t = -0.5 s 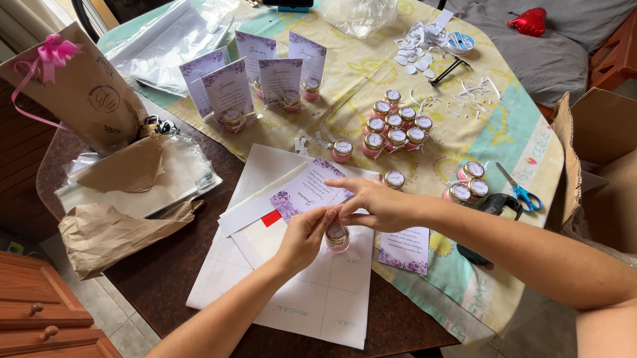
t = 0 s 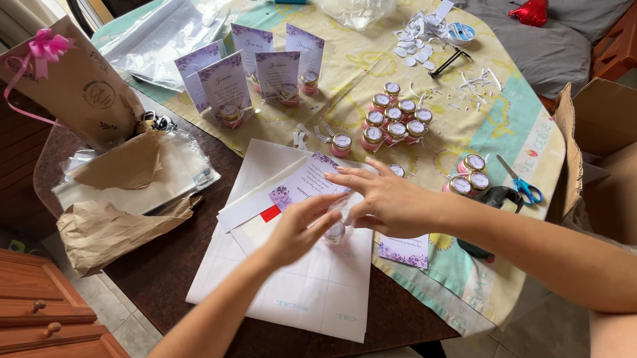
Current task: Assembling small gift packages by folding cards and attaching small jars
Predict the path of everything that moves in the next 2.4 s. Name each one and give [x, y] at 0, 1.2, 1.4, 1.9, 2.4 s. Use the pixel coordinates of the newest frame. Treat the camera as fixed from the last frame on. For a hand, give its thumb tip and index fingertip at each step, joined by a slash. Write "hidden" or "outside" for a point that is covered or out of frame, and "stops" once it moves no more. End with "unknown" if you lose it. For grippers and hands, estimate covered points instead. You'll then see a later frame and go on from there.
small pink jar with gold lid: [335, 232] [350, 235] stops
left hand: [341, 216]/[347, 196] [331, 239]/[334, 231] [344, 246]/[347, 213] [346, 244]/[350, 221] [348, 247]/[349, 216]
right hand: [354, 227]/[354, 225] [389, 249]/[361, 230] [378, 242]/[368, 234] [385, 259]/[363, 250] [386, 256]/[368, 245]

